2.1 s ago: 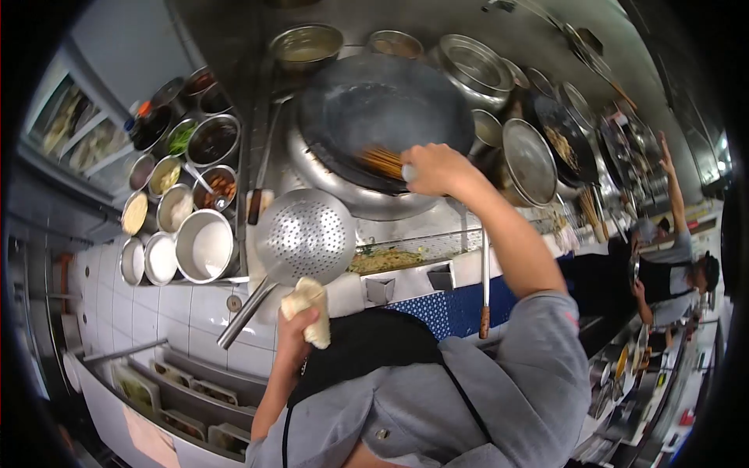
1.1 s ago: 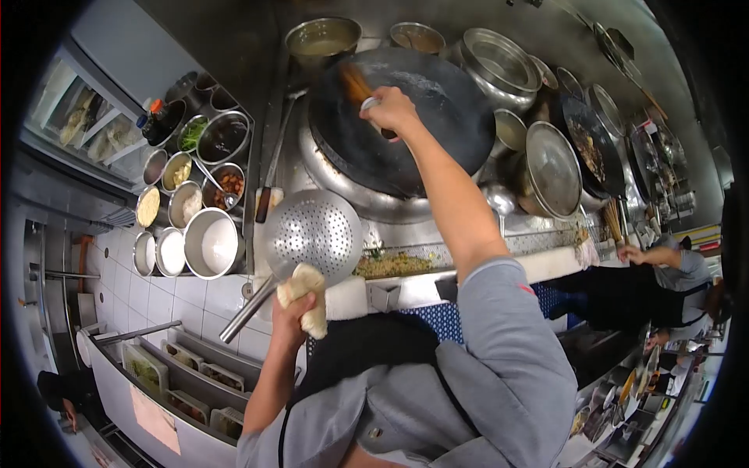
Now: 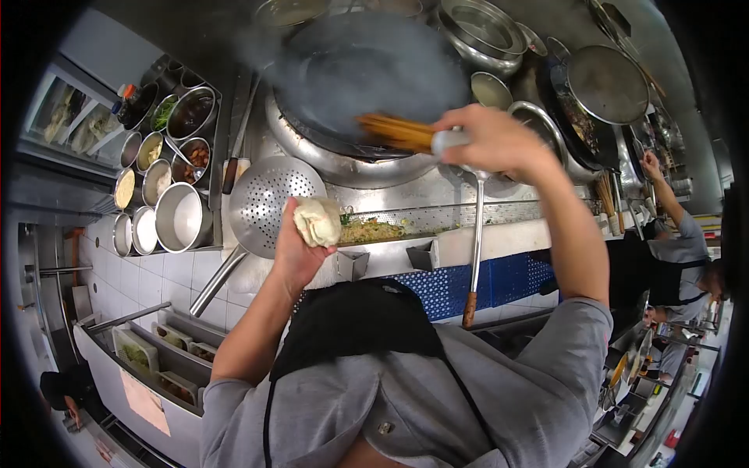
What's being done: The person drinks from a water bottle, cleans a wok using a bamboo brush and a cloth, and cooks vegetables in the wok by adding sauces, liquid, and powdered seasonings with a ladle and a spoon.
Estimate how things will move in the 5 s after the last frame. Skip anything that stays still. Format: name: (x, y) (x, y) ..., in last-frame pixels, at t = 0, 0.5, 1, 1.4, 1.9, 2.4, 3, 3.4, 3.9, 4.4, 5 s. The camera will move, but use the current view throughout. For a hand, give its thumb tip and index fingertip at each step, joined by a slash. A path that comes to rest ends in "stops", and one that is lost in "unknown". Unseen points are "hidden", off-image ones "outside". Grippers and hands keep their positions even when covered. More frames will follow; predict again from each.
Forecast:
bamboo wok brush: (412, 136) (440, 115) (333, 85) (474, 126) (354, 138) (372, 128) (346, 180) (465, 201) (426, 135) (336, 64) (336, 110)
cream cloth: (317, 221) (384, 161) (362, 157) (281, 146) (270, 140) (294, 122) (271, 218) (269, 186) (352, 158) (348, 158) (372, 164)
large black wok: (369, 82) (369, 82) (369, 82) (363, 83) (366, 73) (382, 56) (343, 67) (336, 88) (367, 80) (360, 77) (363, 74)
left hand: (291, 195)/(326, 198) (375, 138)/(388, 150) (357, 137)/(359, 139) (291, 127)/(289, 131) (285, 117)/(280, 122) (309, 103)/(301, 103) (284, 212)/(269, 188) (273, 167)/(275, 165) (345, 142)/(347, 146) (345, 138)/(350, 148) (380, 177)/(369, 152)
right hand: (452, 157)/(443, 129) (469, 131)/(464, 114) (350, 104)/(353, 89) (490, 155)/(494, 136) (362, 193)/(372, 160) (365, 194)/(390, 152) (346, 261)/(365, 208) (449, 290)/(484, 251) (458, 198)/(466, 156) (348, 86)/(358, 69) (366, 121)/(370, 101)

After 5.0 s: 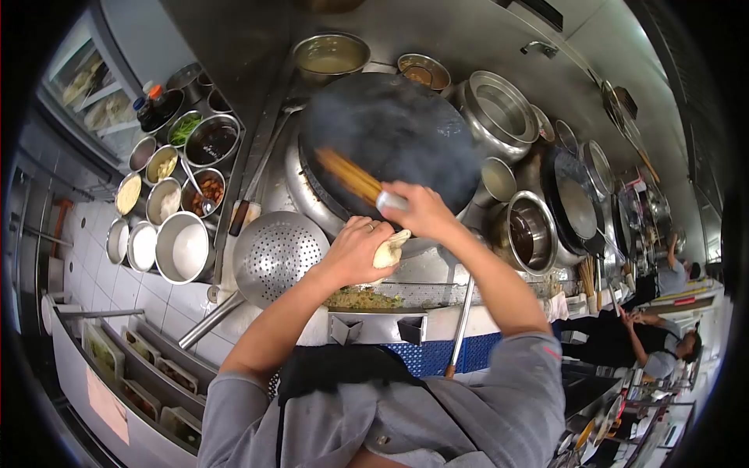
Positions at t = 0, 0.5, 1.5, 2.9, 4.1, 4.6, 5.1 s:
bamboo wok brush: (360, 184) (354, 170) (380, 185) (445, 291) stops
cream cloth: (389, 249) (391, 249) (394, 252) (388, 244) (401, 248) (296, 301) (231, 305)
long steel ladle with wooden grip: (466, 304) (466, 304) (466, 304) (462, 307) (511, 249) outside outside
left hand: (394, 263)/(388, 237) (393, 264)/(389, 239) (396, 267)/(394, 245) (406, 264)/(400, 234) (414, 265)/(402, 240) (305, 308)/(303, 284) (230, 308)/(230, 292)
right hand: (388, 204)/(394, 182) (373, 202)/(377, 179) (400, 216)/(405, 192) (444, 355)/(458, 345) (480, 351)/(483, 326) outside/(386, 1) outside

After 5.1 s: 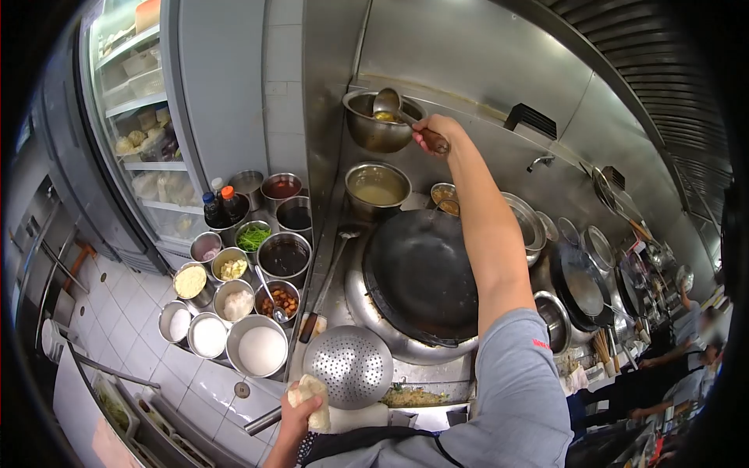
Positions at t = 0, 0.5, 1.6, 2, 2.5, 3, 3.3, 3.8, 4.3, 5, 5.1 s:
cream cloth: (310, 399) (341, 413) (430, 407) stops
long steel ladle with wooden grip: (407, 119) (488, 220) (504, 397) stops
left hand: (318, 400)/(313, 387) (348, 412)/(342, 398) outside/(399, 465) outside outside outside outside (267, 406)/(272, 405) (213, 249)/(213, 244) (215, 251)/(214, 247) (213, 244)/(211, 241)
right hand: (415, 125)/(415, 128) (508, 248)/(497, 247) (497, 431)/(509, 415) outside outside outside outside (424, 445)/(424, 451) (410, 443)/(413, 449) (412, 449)/(414, 457) (413, 451)/(415, 458)

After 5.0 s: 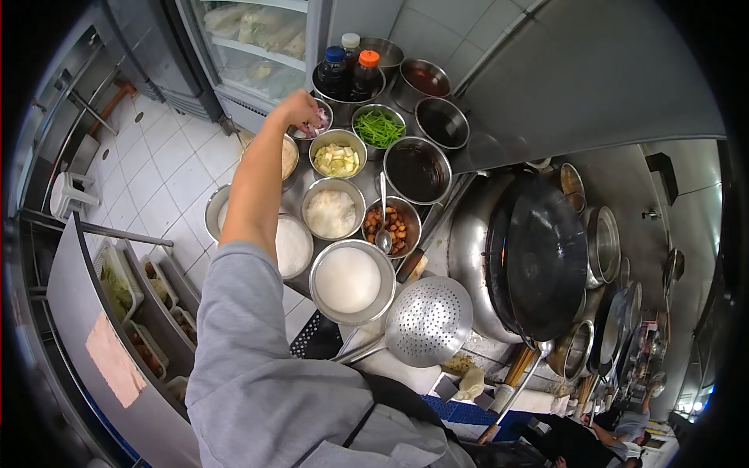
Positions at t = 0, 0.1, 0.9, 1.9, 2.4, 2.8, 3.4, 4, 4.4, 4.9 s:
handful of chopped red onion: (314, 121) (312, 118) (513, 225) (560, 314) stops
left hand: (315, 124)/(314, 119) (317, 117)/(315, 112) (545, 258)/(541, 250) (460, 417)/(466, 408) (449, 380)/(471, 362) (450, 380)/(468, 362) (454, 463)/(453, 457) outside outside outside
right hand: (429, 406)/(424, 412) (428, 408)/(424, 413) (436, 426)/(434, 430) (465, 450)/(458, 449) outside outside outside stops

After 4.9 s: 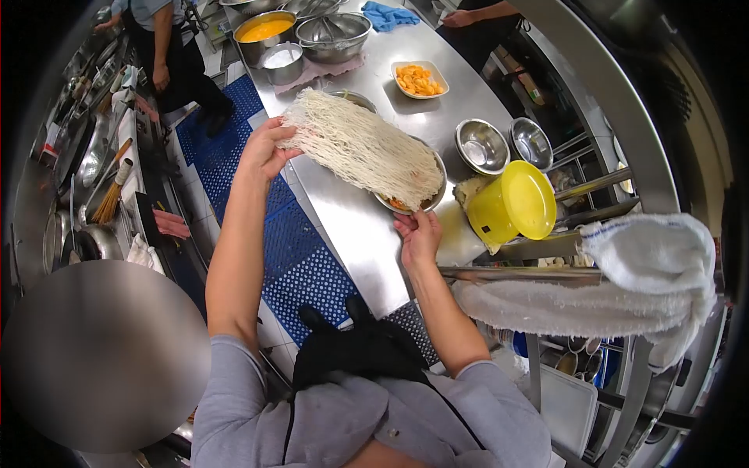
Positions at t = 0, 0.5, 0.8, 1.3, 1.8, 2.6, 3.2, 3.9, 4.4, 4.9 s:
long steel ladle with wooden grip: (233, 402) (233, 402) (233, 402) (233, 402) (233, 402) (233, 402) (233, 402) (233, 402) (233, 402) (207, 436)
sheet of dried rice noodles: (360, 147) (365, 192) (377, 204) (411, 205) (411, 205) (411, 205) (411, 205) (411, 205) (411, 205) hidden
steel vegetable bowl: (411, 183) (386, 258) (390, 289) (371, 315) outside hidden (251, 379) (433, 118) (409, 326) hidden
chopped mixed vegetables: (406, 199) (383, 252) (388, 278) (371, 272) (160, 402) outside stops
left hand: (293, 127)/(295, 117) (301, 205)/(297, 192) (326, 227)/(318, 219) (323, 278)/(336, 272) outside/(339, 459) outside (322, 458)/(319, 452) (331, 423)/(325, 416) (330, 450)/(319, 445) outside
right hand: (418, 208)/(414, 207) (409, 280)/(405, 275) (420, 305)/(415, 300) (411, 310)/(408, 307) outside outside (289, 288)/(290, 291) (440, 125)/(442, 131) (252, 355)/(242, 346) (254, 417)/(251, 412)

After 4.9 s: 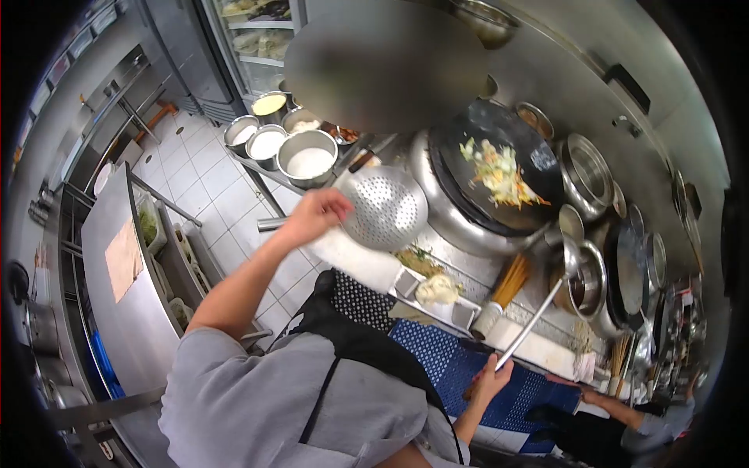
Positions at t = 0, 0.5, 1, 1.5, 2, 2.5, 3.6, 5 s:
long steel ladle with wooden grip: (536, 316) (443, 206) (363, 78) (352, 63) (348, 56) (347, 58) (331, 73) (533, 174)
white-capped bottle of amber liquid: hidden (311, 37) (319, 46) (304, 10) (252, 63) (219, 89) (236, 95) (441, 114)
left hand: (334, 220)/(349, 210) (303, 39)/(305, 34) (321, 37)/(323, 34) outside (260, 64)/(258, 57) (227, 90)/(223, 82) (242, 100)/(240, 84) (457, 119)/(459, 110)
right hand: (494, 356)/(496, 358) (417, 285)/(422, 285) (359, 135)/(372, 129) (363, 107)/(368, 103) (371, 92)/(372, 93) (366, 96)/(367, 98) (371, 124)/(354, 121) (516, 213)/(517, 213)

